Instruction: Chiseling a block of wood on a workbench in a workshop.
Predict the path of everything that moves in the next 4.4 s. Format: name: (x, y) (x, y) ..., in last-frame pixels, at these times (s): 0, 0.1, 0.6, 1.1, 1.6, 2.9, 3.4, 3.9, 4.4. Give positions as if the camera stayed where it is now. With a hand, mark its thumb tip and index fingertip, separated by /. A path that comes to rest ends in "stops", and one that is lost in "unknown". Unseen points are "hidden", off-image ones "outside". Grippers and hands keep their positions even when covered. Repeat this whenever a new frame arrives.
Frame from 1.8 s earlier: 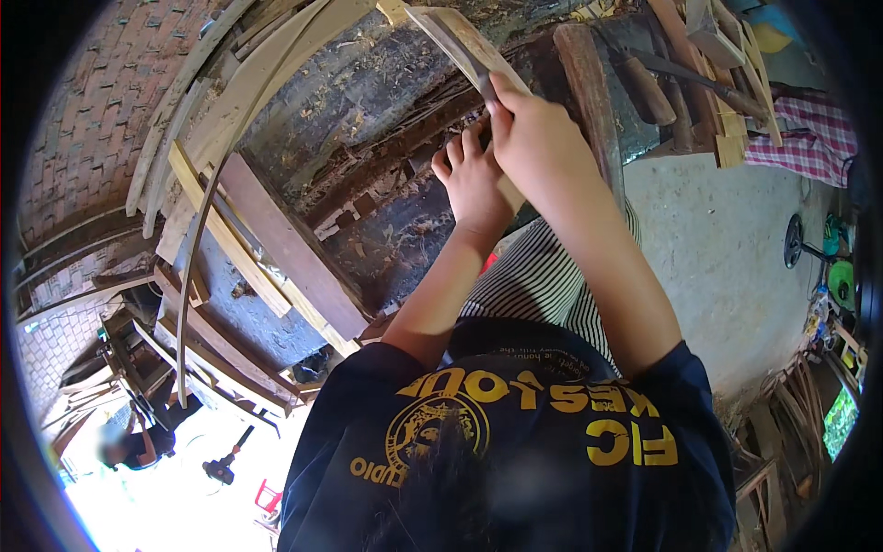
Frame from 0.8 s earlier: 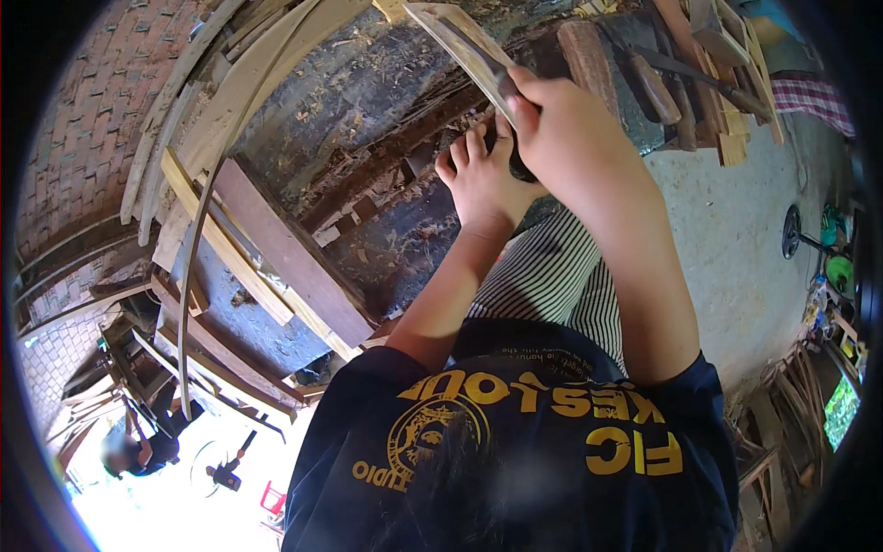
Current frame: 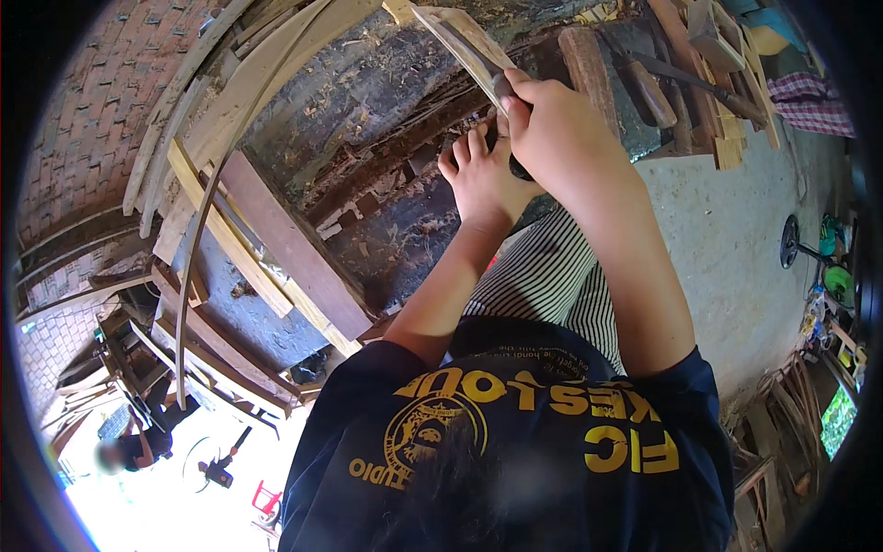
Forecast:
slotted pale wood block: (472, 55) (475, 59) (468, 61) (479, 62) (484, 63) (489, 70) (488, 68) (483, 63) (485, 71)
dark-handled chisel: (499, 84) (499, 91) (492, 97) (496, 103) (486, 90) (523, 125) (524, 125) (509, 92) (522, 123)
left hand: (537, 172)/(499, 122) (535, 169)/(496, 121) (519, 162)/(493, 125) (517, 159)/(496, 120) (505, 158)/(473, 110) (527, 157)/(489, 113) (526, 162)/(488, 114) (516, 164)/(497, 110) (522, 156)/(490, 117)
right hand: (516, 105)/(516, 85) (514, 112)/(513, 90) (506, 122)/(507, 108) (506, 133)/(506, 103) (494, 123)/(495, 97) (544, 166)/(543, 136) (539, 156)/(536, 128) (525, 118)/(520, 101) (543, 154)/(539, 129)

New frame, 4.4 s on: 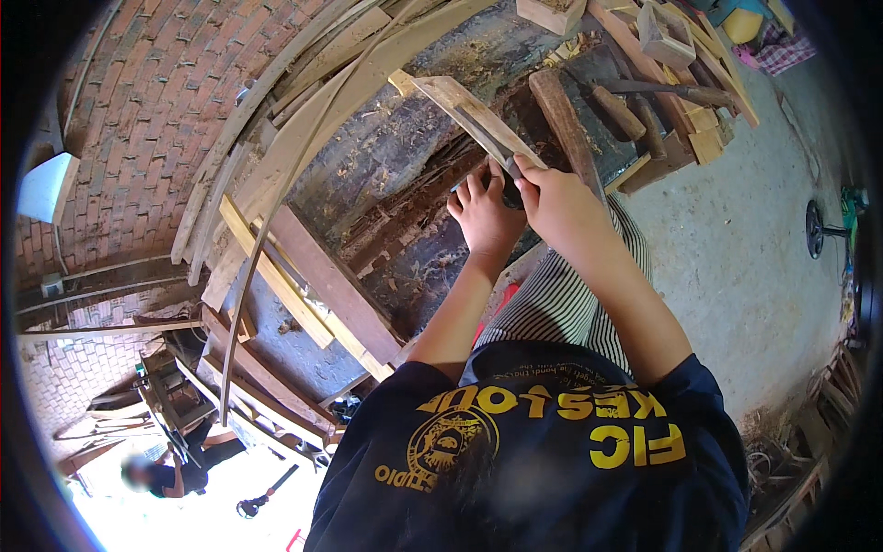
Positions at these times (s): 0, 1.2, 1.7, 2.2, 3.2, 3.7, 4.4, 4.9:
slotted pale wood block: (480, 124) (480, 147) (437, 135) (464, 174) (514, 192) (514, 197) (456, 163) (462, 152)
dark-handled chisel: (508, 163) (614, 285) (617, 298) (617, 308) (603, 313) (598, 314) (583, 315) (560, 267)
left hand: (523, 194)/(491, 164) (505, 179)/(465, 162) (442, 157)/(414, 145) (476, 196)/(439, 185) (501, 197)/(493, 211) (511, 208)/(495, 194) (444, 163)/(457, 163) (460, 154)/(457, 162)
right hand: (528, 185)/(523, 165) (615, 312)/(622, 287) (611, 328)/(616, 302) (607, 333)/(612, 307) (596, 348)/(605, 311) (598, 348)/(607, 313) (592, 349)/(598, 317) (585, 311)/(589, 274)

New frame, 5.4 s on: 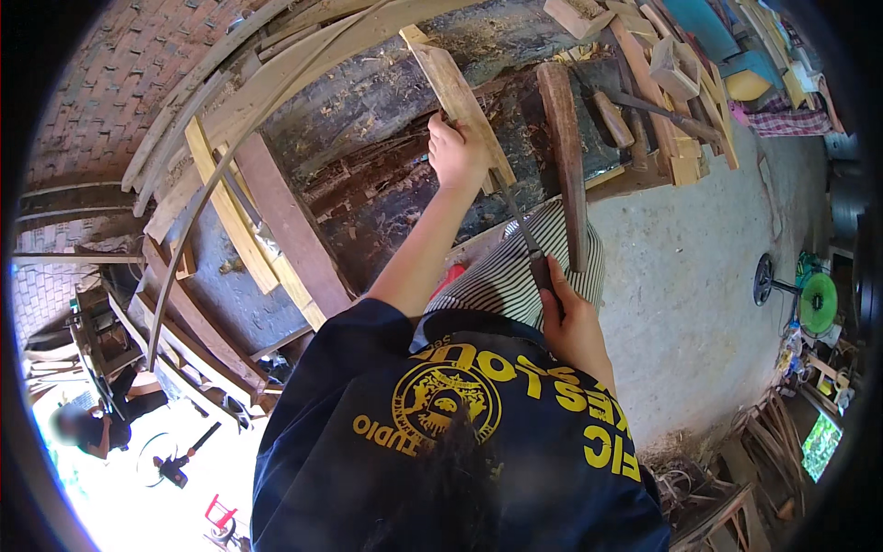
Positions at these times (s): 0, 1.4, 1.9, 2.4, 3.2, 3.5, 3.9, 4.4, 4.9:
dark-handled chisel: (531, 246) (557, 243) (603, 176) (593, 164) stops
long wide-bladed chisel: (662, 113) (662, 113) (662, 113) (661, 116) (741, 256) (721, 317) (680, 313) (560, 262) (524, 199)
left hand: (464, 125)/(439, 115) (493, 194)/(459, 133) (489, 193)/(487, 162) (480, 193)/(470, 157) (508, 198)/(502, 159) (662, 304)/(685, 219) (636, 248)/(620, 222) (510, 179)/(496, 148) (505, 195)/(461, 144)
right hand: (546, 295)/(552, 258) (568, 295)/(579, 258) (602, 200)/(613, 182) (711, 133)/(724, 139) (778, 346)/(783, 336) (780, 403)/(782, 388) (705, 324)/(694, 305) (563, 303)/(567, 267) (546, 253)/(545, 214)

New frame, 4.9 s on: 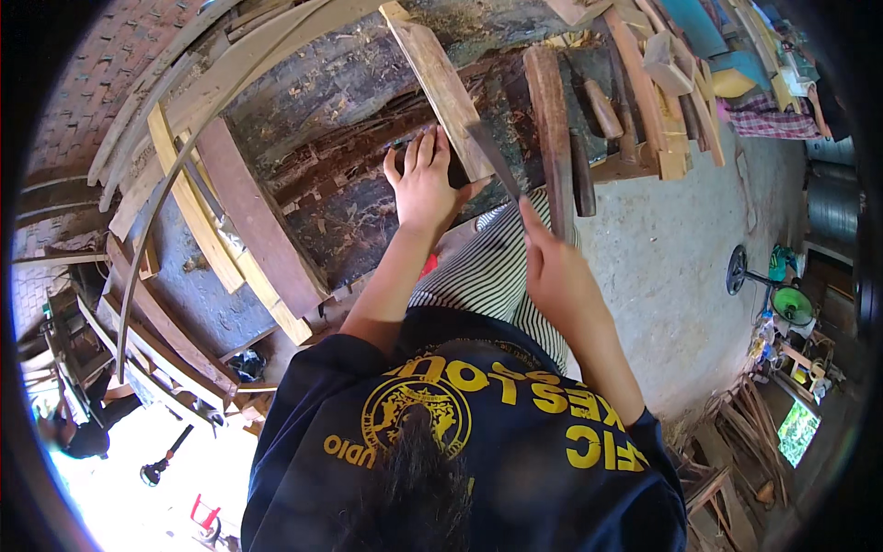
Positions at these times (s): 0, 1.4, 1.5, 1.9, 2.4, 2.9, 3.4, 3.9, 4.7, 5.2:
long wide-bladed chisel: (513, 190) (506, 189) (503, 193) (580, 150) (632, 108) (637, 126) stops
narrow chisel with light wooden handle: (595, 92) (595, 92) (595, 92) (595, 92) (595, 92) (601, 93) (598, 196) (598, 274) (598, 289) (564, 276)
left hand: (482, 182)/(436, 128) (477, 182)/(437, 134) (476, 183)/(436, 136) (481, 179)/(435, 114) (474, 175)/(451, 134) (473, 176)/(452, 146) (479, 169)/(461, 155) (570, 184)/(563, 162) (576, 249)/(570, 249) (550, 237)/(542, 236)
right hand: (528, 245)/(527, 203) (525, 226)/(516, 193) (525, 237)/(519, 204) (578, 174)/(580, 148) (629, 133)/(631, 118) (600, 115)/(610, 94) (605, 248)/(614, 211) (594, 302)/(602, 267) (625, 313)/(601, 288) (567, 299)/(556, 286)

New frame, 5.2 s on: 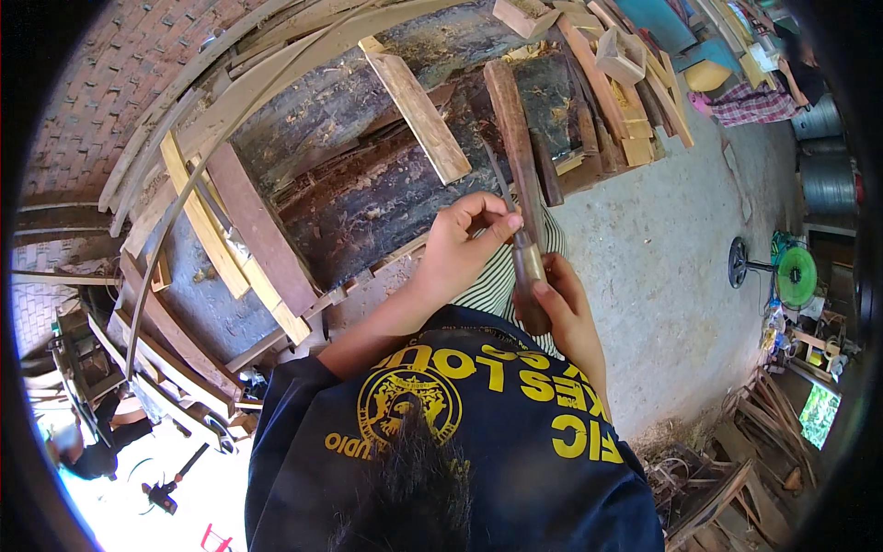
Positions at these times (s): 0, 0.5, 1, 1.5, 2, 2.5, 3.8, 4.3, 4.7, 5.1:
slotted pale wood block: (421, 117) (421, 117) (424, 119) (426, 126) (420, 113) (425, 114) (564, 115) stops
narrow chisel with light wooden handle: (524, 248) (488, 209) (500, 206) (496, 190) (469, 163) (535, 248) (637, 151) (620, 104) (569, 209) (569, 209)
small wooden box of sawdust: (526, 15) (526, 15) (526, 15) (526, 15) (526, 15) (526, 15) (541, 13) outside (493, 77) (426, 179)
left hand: (514, 221)/(507, 222) (452, 200)/(425, 162) (462, 203)/(417, 143) (462, 203)/(421, 145) (462, 201)/(420, 148) (458, 145)/(398, 121) (552, 55)/(497, 13) (506, 20)/outside (435, 126)/(475, 77) (392, 205)/(403, 153)
right hand: (537, 277)/(528, 269) (488, 241)/(488, 198) (495, 221)/(487, 190) (479, 194)/(469, 158) (464, 164)/(459, 138) (533, 251)/(540, 221) (651, 163)/(665, 154) (645, 126)/(648, 115) (483, 123)/(501, 99) (443, 183)/(439, 173)

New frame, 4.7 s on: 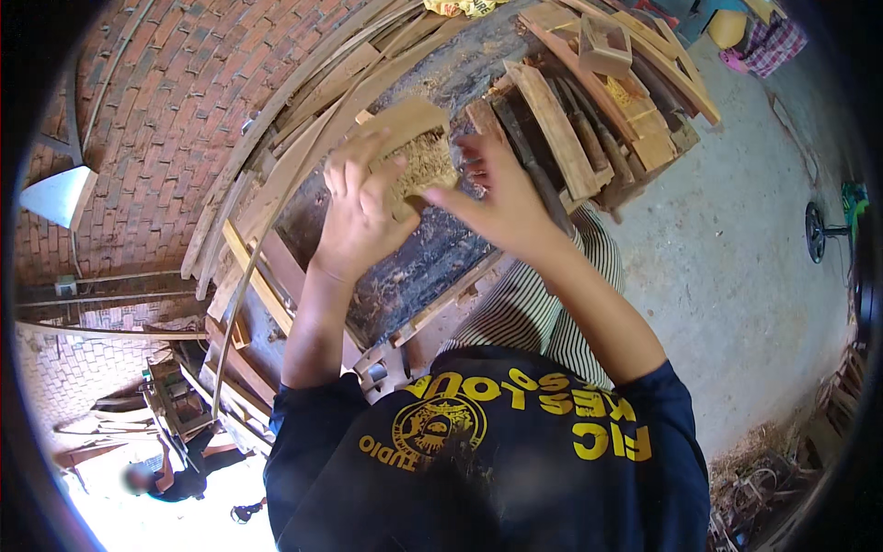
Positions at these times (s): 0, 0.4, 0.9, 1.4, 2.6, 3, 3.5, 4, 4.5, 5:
slotted pale wood block: (555, 131) (555, 131) (555, 131) (555, 131) (555, 131) (555, 131) (555, 131) (555, 131) (555, 131) (545, 111)
narrow chisel with light wooden handle: (614, 214) (614, 214) (614, 214) (614, 214) (614, 214) (614, 214) (625, 223) (667, 244) (629, 78) (554, 73)
small wooden box of sawdust: (411, 155) (419, 246) (426, 239) (424, 231) (387, 220) (339, 221) (368, 217) (396, 213) (423, 210) (446, 197)
left hand: (408, 199)/(402, 157) (408, 268)/(389, 229) (429, 257)/(380, 220) (419, 223)/(379, 203) (386, 188)/(358, 187) (363, 190)/(335, 191) (339, 203)/(315, 192) (350, 197)/(327, 189) (425, 195)/(384, 187) (451, 169)/(418, 166)
right hand: (445, 186)/(465, 151) (451, 238)/(446, 229) (561, 297)/(556, 284) (664, 301)/(655, 289) (591, 290)/(591, 297) (594, 261)/(595, 263) (594, 232)/(598, 230) (655, 252)/(652, 248) (628, 108)/(633, 77) (565, 130)/(571, 110)

